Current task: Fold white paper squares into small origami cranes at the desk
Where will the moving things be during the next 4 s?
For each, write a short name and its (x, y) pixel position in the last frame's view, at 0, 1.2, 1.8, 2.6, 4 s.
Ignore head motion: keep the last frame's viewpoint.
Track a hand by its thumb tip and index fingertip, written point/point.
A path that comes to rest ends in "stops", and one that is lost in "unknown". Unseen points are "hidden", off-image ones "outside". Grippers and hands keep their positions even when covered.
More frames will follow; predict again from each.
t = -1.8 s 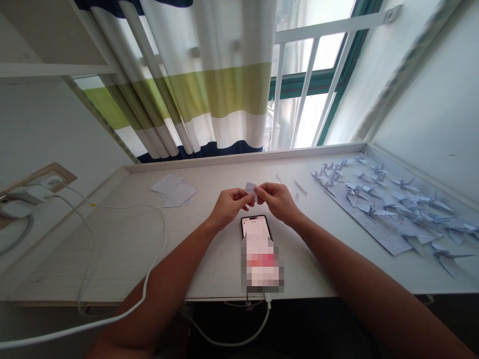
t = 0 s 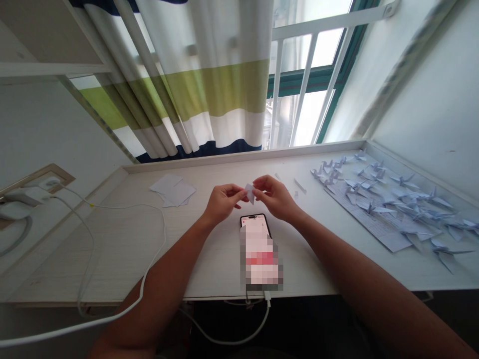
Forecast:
left hand: (250, 191)/(247, 194) (256, 199)/(252, 198) (258, 200)/(253, 198) (257, 195)/(254, 200) (249, 186)/(249, 195)

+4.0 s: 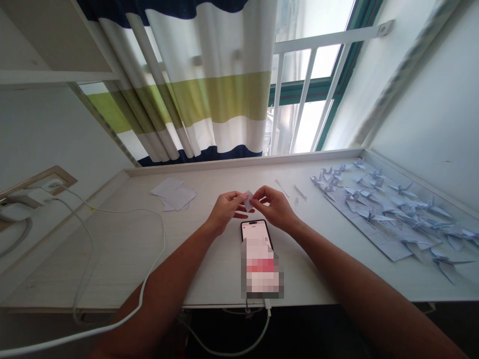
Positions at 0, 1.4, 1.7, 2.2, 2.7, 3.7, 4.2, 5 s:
left hand: (251, 192)/(250, 201) (251, 196)/(251, 194) (250, 195)/(251, 194) (251, 195)/(251, 190) (252, 198)/(252, 193) (254, 201)/(252, 198) (251, 199)/(249, 199) (252, 199)/(252, 193)
right hand: (248, 198)/(254, 201) (254, 196)/(251, 195) (252, 198)/(256, 192) (252, 197)/(251, 191) (253, 195)/(253, 195) stops

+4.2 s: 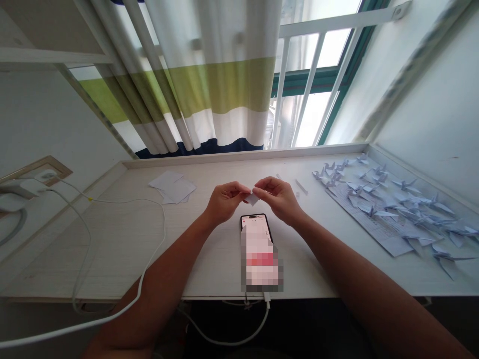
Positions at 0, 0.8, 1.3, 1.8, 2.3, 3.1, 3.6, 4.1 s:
left hand: (252, 193)/(250, 193) (253, 193)/(253, 186) (252, 191)/(252, 185) (253, 192)/(253, 191) (255, 191)/(254, 192) (251, 187)/(250, 188) (253, 189)/(253, 191) (247, 184)/(247, 190)
right hand: (253, 190)/(255, 189) (252, 191)/(254, 192) (253, 190)/(253, 190) (253, 190)/(254, 192) (251, 191)/(254, 195) (255, 188)/(252, 184) (254, 188)/(254, 192) (250, 203)/(242, 200)

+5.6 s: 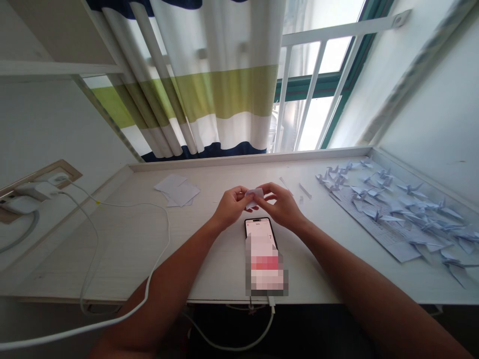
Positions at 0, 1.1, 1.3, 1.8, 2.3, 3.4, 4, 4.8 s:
left hand: (257, 192)/(253, 196) (252, 198)/(256, 193) (252, 198)/(259, 194) (253, 195)/(253, 197) (252, 195)/(247, 192) (251, 207)/(255, 202) stops
right hand: (254, 196)/(256, 193) (256, 199)/(255, 202) (257, 197)/(255, 201) (251, 196)/(252, 198) (257, 195)/(254, 195) (260, 207)/(250, 202) (261, 204)/(255, 200) (258, 204)/(257, 206)

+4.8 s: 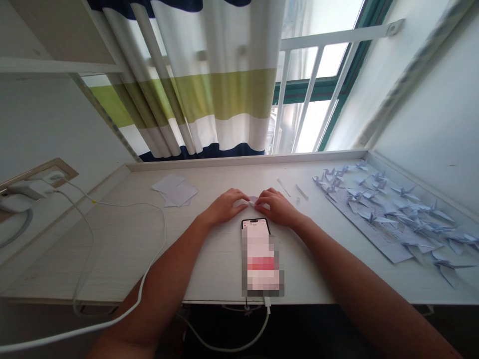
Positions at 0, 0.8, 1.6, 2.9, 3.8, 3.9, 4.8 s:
small folded white origami paper: (251, 201) (252, 204) (252, 205) (252, 206) (252, 204) (252, 201) (253, 190)
left hand: (248, 205)/(251, 203) (251, 208)/(252, 210) (248, 207)/(250, 209) (246, 206)/(248, 207) (243, 201)/(245, 202) (244, 199)/(246, 200) (253, 193)/(251, 194)
right hand: (255, 205)/(255, 207) (258, 207)/(255, 211) (257, 209)/(250, 205) (261, 205)/(256, 209) (257, 203)/(258, 203) (258, 200)/(257, 200) (253, 193)/(257, 195)

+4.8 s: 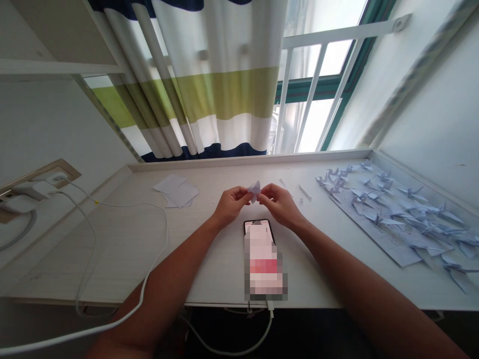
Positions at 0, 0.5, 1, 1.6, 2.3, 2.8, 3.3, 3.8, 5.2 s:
small folded white origami paper: (255, 190) (259, 198) (258, 197) (257, 202) (257, 201) (256, 202) (256, 203) (253, 203) (258, 200)
left hand: (255, 193)/(253, 195) (261, 202)/(256, 201) (259, 199)/(255, 198) (259, 199)/(255, 197) (259, 199)/(256, 201) (259, 199)/(253, 199) (261, 201)/(256, 200) (261, 200)/(257, 196) (262, 205)/(258, 197)
right hand: (255, 194)/(259, 196) (264, 191)/(262, 188) (264, 184)/(261, 185) (257, 192)/(256, 192) (260, 188)/(256, 194) (259, 196)/(257, 197) (260, 193)/(260, 200) (255, 193)/(254, 195) (267, 183)/(261, 187)

